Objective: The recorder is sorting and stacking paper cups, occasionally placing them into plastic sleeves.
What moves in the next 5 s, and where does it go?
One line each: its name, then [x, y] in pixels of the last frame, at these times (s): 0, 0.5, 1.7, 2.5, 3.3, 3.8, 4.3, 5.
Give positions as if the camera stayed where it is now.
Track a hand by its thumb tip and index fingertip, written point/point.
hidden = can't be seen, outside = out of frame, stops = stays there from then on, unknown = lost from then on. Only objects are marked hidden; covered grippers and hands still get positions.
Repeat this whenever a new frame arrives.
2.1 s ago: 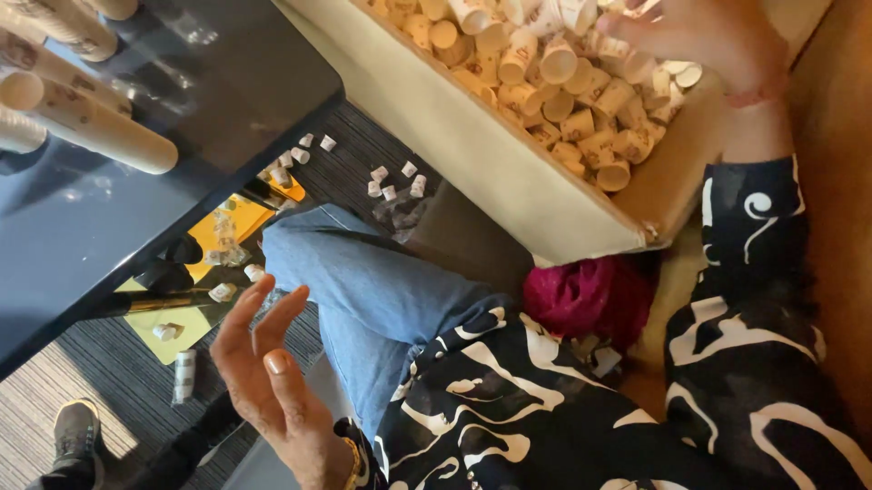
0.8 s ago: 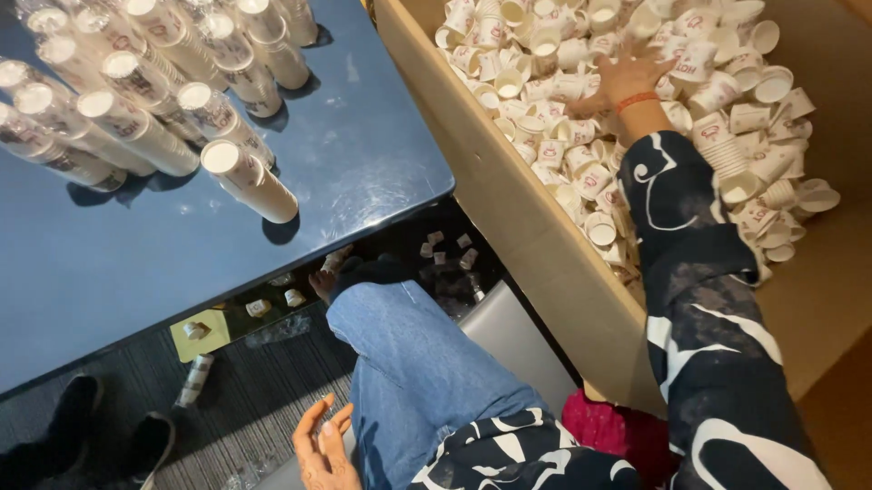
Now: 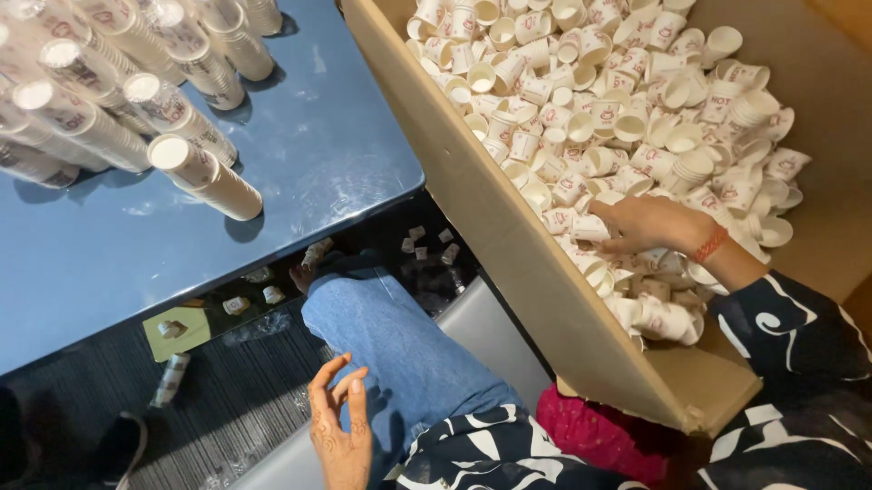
white paper cup with red print: hidden hidden [567, 228] [567, 210] [495, 372] [288, 224] stops
white paper cup with red print: hidden hidden hidden hidden [539, 358] [538, 308] [537, 314] [522, 334]
left hand: [353, 380]/[338, 363] [375, 378]/[356, 357] [384, 378]/[368, 358] [450, 316]/[421, 257] [515, 400]/[491, 347] [308, 227]/[266, 221] [329, 220]/[253, 209] [526, 361]/[495, 305]
right hand: [599, 250]/[600, 217] [587, 256]/[591, 220] [567, 237]/[590, 207] [565, 241]/[579, 200] [529, 389]/[510, 339] [527, 322]/[515, 279] [530, 332]/[511, 283] [541, 352]/[511, 317]

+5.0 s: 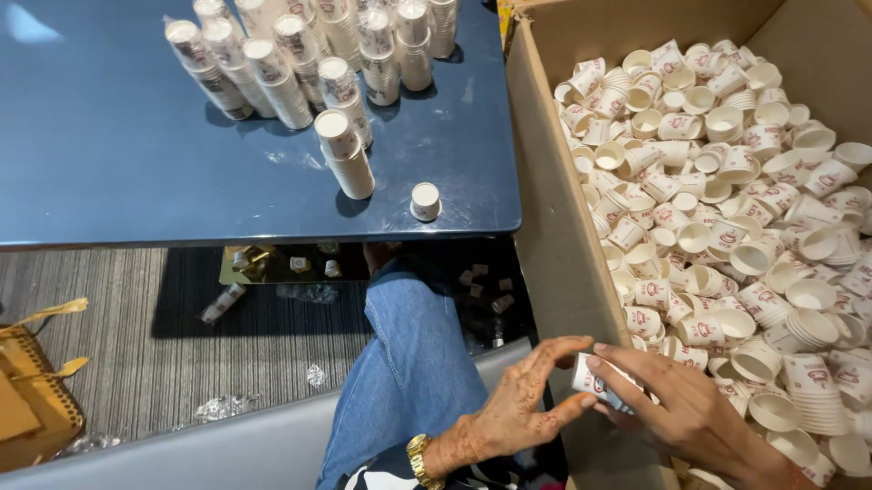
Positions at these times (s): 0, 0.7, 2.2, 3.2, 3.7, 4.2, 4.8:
white paper cup with red print: [597, 377] [573, 378] [564, 430] [562, 433] [550, 409] [633, 342] hidden
white paper cup with red print: hidden [619, 394] [590, 393] [592, 392] [628, 375] hidden hidden
left hand: [590, 403]/[583, 340] [562, 408]/[548, 369] [558, 417]/[573, 410] [548, 397]/[578, 413] [533, 366]/[563, 396] [637, 351]/[638, 319] [705, 369]/[698, 327]
right hand: [603, 405]/[596, 356] [598, 388]/[601, 351] [605, 410]/[599, 377] [614, 405]/[602, 376] [625, 392]/[642, 360] [721, 338]/[742, 310] [741, 293]/[789, 247]

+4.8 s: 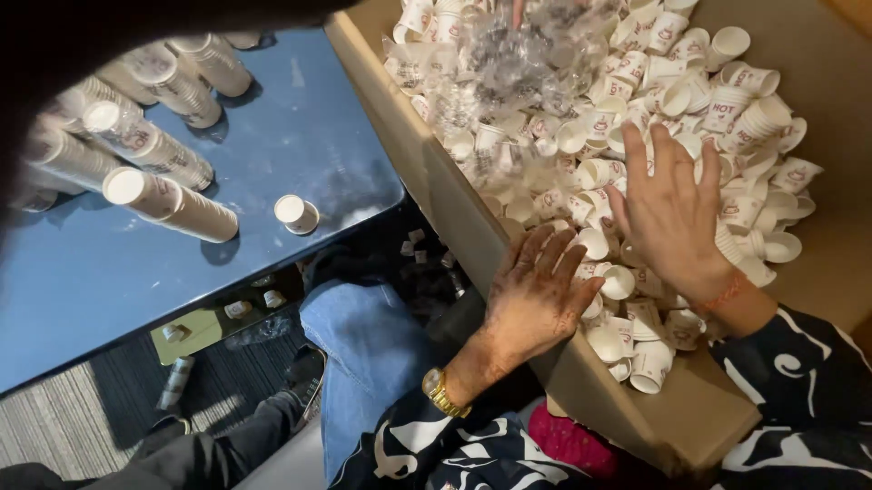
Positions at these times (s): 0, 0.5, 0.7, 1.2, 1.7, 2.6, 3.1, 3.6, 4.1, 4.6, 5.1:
tall stack of paper cups: [170, 204] [170, 204] [170, 204] [170, 204] [170, 204] [170, 204] [170, 204] [170, 204] [170, 204] [170, 204] [194, 196]
clear plastic sleeve: hidden hidden hidden hidden [557, 193] [368, 241] [237, 183] [209, 130] [112, 136] [115, 140] [192, 174]
left hand: [599, 283]/[582, 245] [592, 281]/[574, 248] [591, 279]/[574, 249] [588, 282]/[572, 260] [568, 285]/[550, 227] [344, 311]/[345, 298] [227, 269]/[230, 255] [141, 209]/[130, 185] [158, 190]/[137, 153] [134, 197]/[107, 164] [205, 215]/[198, 194]
right hand: [616, 188]/[635, 129] [603, 215]/[630, 207] [592, 228]/[610, 222] [567, 233]/[629, 212] [581, 199]/[580, 173] [577, 224]/[547, 212] [270, 225]/[256, 237] [214, 176]/[189, 150] [173, 155]/[147, 144] [185, 170]/[162, 158] [230, 199]/[211, 181]

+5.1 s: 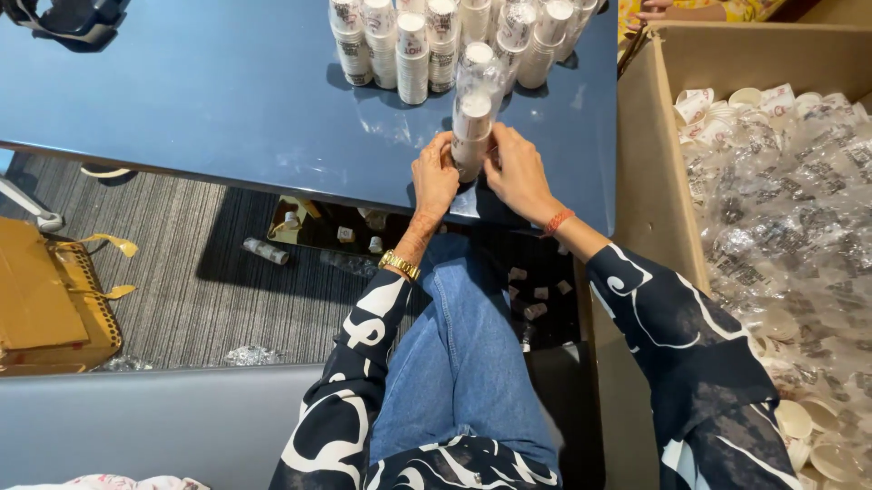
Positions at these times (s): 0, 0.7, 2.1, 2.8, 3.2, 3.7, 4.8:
tall stack of paper cups: [471, 136] [479, 139] [560, 154] [505, 180] [483, 181] [476, 182] [418, 98]
clear plastic sleeve: [473, 120] [479, 133] [554, 159] [499, 180] [479, 181] [474, 182] [418, 97]
left hand: [449, 152]/[457, 135] [468, 141]/[437, 110] [539, 238]/[537, 210] [525, 242]/[518, 180] [507, 232]/[500, 185] [488, 225]/[481, 186] [447, 141]/[401, 101]
right hand: [486, 155]/[486, 134] [465, 170]/[485, 118] [547, 200]/[586, 139] [529, 231]/[537, 167] [519, 243]/[513, 178] [507, 239]/[504, 187] [521, 223]/[527, 177]

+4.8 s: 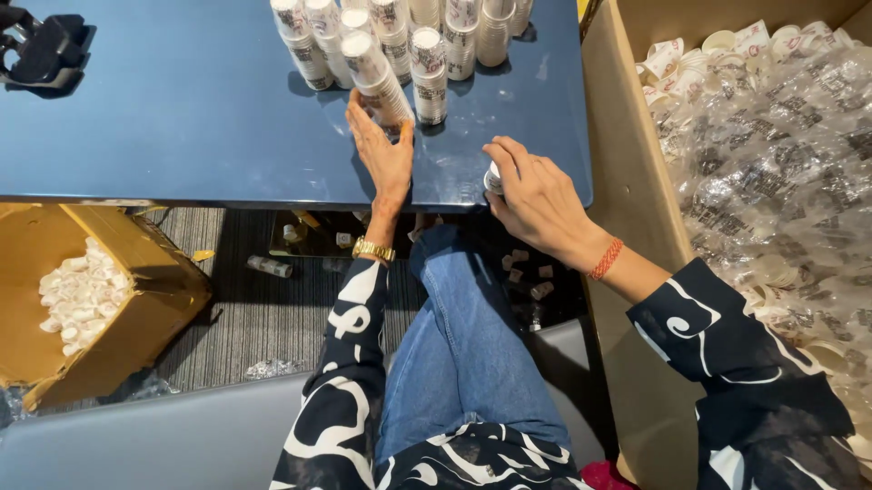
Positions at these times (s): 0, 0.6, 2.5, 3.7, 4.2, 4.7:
tall stack of paper cups: [376, 82] [388, 62] stops
white paper cup with red print: [496, 178] [483, 165] [481, 169] [450, 155] stops
clear plastic sleeve: [376, 82] [388, 62] stops
left hand: [412, 123]/[356, 89] [434, 152]/[403, 127] [507, 190]/[480, 134] [471, 197]/[416, 144] [478, 209]/[414, 153] [525, 226]/[499, 186]
right hand: [495, 196]/[492, 148] [484, 179]/[490, 143] [832, 243]/outside unknown

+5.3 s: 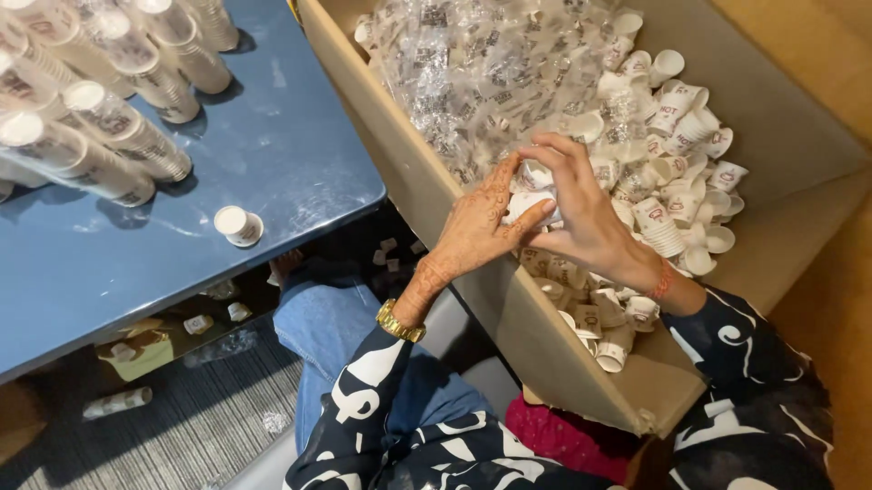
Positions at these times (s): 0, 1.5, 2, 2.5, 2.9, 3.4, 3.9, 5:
white paper cup with red print: [529, 210] [214, 236] [232, 224] [231, 221] [231, 221] hidden hidden hidden
white paper cup with red print: hidden [541, 214] [528, 222] [530, 253] [389, 236] [231, 226] [209, 237] hidden
white paper cup with red print: hidden hidden hidden hidden [553, 233] [545, 239] [534, 281] [229, 217]
white paper cup with red print: [537, 176] [560, 171] [548, 181] [530, 214] [554, 195] [542, 204] [523, 245] [509, 247]
left hand: [544, 206]/[517, 148] [248, 223]/[198, 218] [263, 225]/[206, 220] [502, 286]/[493, 227] [416, 254]/[367, 215] [263, 222]/[205, 222] [509, 320]/[494, 273] [258, 218]/[208, 212]
right hand: [516, 240]/[524, 150] [532, 216]/[564, 158] [516, 229]/[547, 162] [505, 279]/[529, 204] [522, 259]/[552, 189] [515, 258]/[540, 191] [513, 303]/[523, 232] [499, 262]/[508, 205]

